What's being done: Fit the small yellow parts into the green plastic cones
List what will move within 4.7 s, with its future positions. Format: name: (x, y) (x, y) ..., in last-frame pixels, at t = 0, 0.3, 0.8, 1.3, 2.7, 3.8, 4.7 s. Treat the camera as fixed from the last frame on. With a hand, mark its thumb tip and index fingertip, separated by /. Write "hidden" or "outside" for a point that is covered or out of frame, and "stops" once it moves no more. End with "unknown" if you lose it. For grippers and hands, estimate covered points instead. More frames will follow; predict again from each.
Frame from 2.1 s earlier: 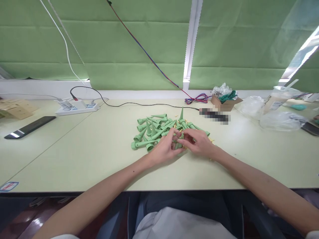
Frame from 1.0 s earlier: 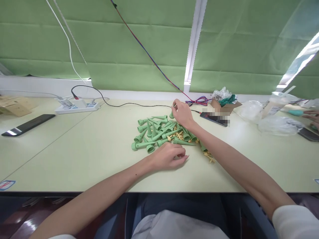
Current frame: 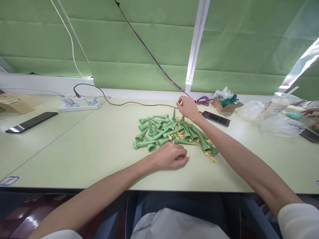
green plastic cone: hidden hidden hidden hidden (173, 134) (175, 127) (174, 131)
left hand: (188, 158)/(179, 163) (188, 158)/(179, 163) (187, 158)/(179, 163) (188, 158)/(179, 162) (177, 136)/(178, 129) (177, 130)/(176, 130) (180, 134)/(177, 134)
right hand: (178, 104)/(177, 105) (185, 106)/(186, 104) (177, 125)/(180, 127) (180, 131)/(176, 131) (190, 127)/(186, 127) (180, 133)/(180, 137) (181, 135)/(180, 138)

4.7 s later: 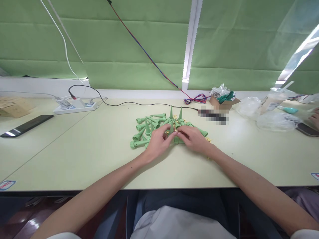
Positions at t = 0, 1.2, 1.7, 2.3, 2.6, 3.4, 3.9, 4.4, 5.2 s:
green plastic cone: (171, 130) (173, 131) (175, 128) (185, 111) (183, 114) stops
left hand: (177, 132)/(174, 133) (176, 133)/(180, 128) (177, 133)/(175, 125) (177, 134)/(177, 130) (179, 136)/(179, 132) (178, 136)/(178, 134) (179, 137)/(179, 134) (178, 137)/(179, 134) (173, 134)/(175, 132)
right hand: (178, 133)/(177, 136) (177, 136)/(182, 141) (179, 133)/(182, 139) (186, 112)/(187, 117) (183, 114)/(182, 117) (182, 115)/(178, 115) (182, 116)/(179, 117) (182, 116)/(178, 117) (183, 124)/(183, 127)

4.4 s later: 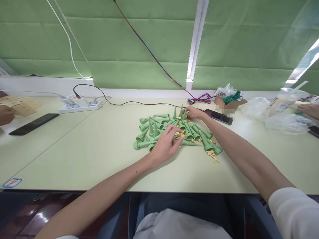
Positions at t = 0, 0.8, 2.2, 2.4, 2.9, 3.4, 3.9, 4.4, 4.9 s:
green plastic cone: hidden hidden (177, 130) (177, 130) (172, 123) (173, 125) (176, 125) (171, 121) (168, 119)
left hand: (182, 138)/(183, 135) (176, 135)/(179, 133) (178, 126)/(176, 128) (179, 128)/(176, 126) (175, 128)/(175, 128) (178, 129)/(175, 128) (180, 131)/(177, 129) (176, 128)/(172, 125) (174, 126)/(169, 124)
right hand: (185, 116)/(182, 117) (186, 125)/(187, 127) (183, 136)/(177, 128) (181, 139)/(176, 128) (188, 128)/(184, 127) (181, 133)/(179, 134) (182, 135)/(182, 135) stops

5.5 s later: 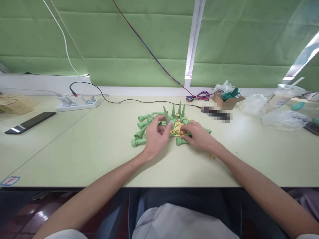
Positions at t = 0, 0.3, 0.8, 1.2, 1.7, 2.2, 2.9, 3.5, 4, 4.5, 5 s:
green plastic cone: (167, 117) (167, 117) (167, 116) (174, 123) (179, 128) (178, 129) (180, 136) (178, 136) (178, 139) stops
small yellow plastic pin: hidden hidden (180, 130) (192, 115) (184, 127) (183, 130) (184, 127) (183, 126) (182, 128) stops
left hand: (172, 123)/(168, 122) (172, 123)/(168, 121) (173, 123)/(168, 121) (178, 129)/(174, 127) (183, 136)/(179, 134) (182, 135)/(178, 134) (181, 142)/(176, 142) (181, 142)/(174, 142) (181, 130)/(180, 130) (178, 128)/(180, 131) (178, 130)/(180, 133)
right hand: (183, 136)/(180, 133) (182, 134)/(181, 134) (182, 129)/(181, 127) (194, 115)/(197, 106) (187, 127)/(184, 123) (185, 130)/(182, 126) (186, 128)/(186, 127) (186, 128)/(183, 128) (185, 128)/(184, 124) (183, 130)/(180, 126) (182, 129)/(182, 132)

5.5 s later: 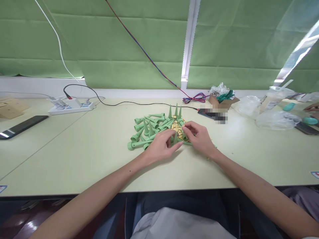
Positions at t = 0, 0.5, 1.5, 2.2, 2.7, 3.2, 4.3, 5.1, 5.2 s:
green plastic cone: (176, 139) (173, 139) (175, 138) (176, 137) (180, 134) (179, 140) (181, 128) (178, 135) (178, 131)
left hand: (182, 142)/(177, 141) (175, 128)/(170, 137) (174, 131)/(171, 141) (181, 143)/(182, 136) (175, 127)/(173, 141) (179, 134)/(172, 141) (176, 129)/(174, 139) (177, 132)/(175, 140) (179, 134)/(176, 138)
right hand: (183, 127)/(184, 131) (183, 128)/(183, 133) (179, 136)/(180, 141) (178, 134)/(181, 140) (185, 129)/(184, 133) (183, 130)/(183, 135) (186, 128)/(186, 132) (183, 131)/(183, 135) (183, 131)/(183, 135)

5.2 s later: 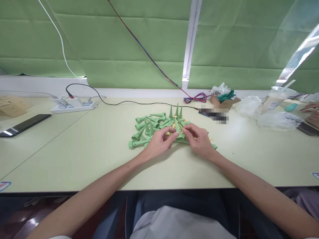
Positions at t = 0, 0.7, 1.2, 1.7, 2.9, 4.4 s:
green plastic cone: (178, 130) (177, 129) (177, 128) (175, 133) (179, 141) (179, 133)
left hand: (180, 133)/(177, 137) (179, 138)/(177, 132) (180, 137)/(177, 131) (176, 136)/(179, 133) (180, 135)/(170, 141) (179, 132)/(175, 141)
right hand: (184, 130)/(184, 134) (182, 130)/(183, 135) (183, 129)/(183, 134) (182, 129)/(188, 141) stops

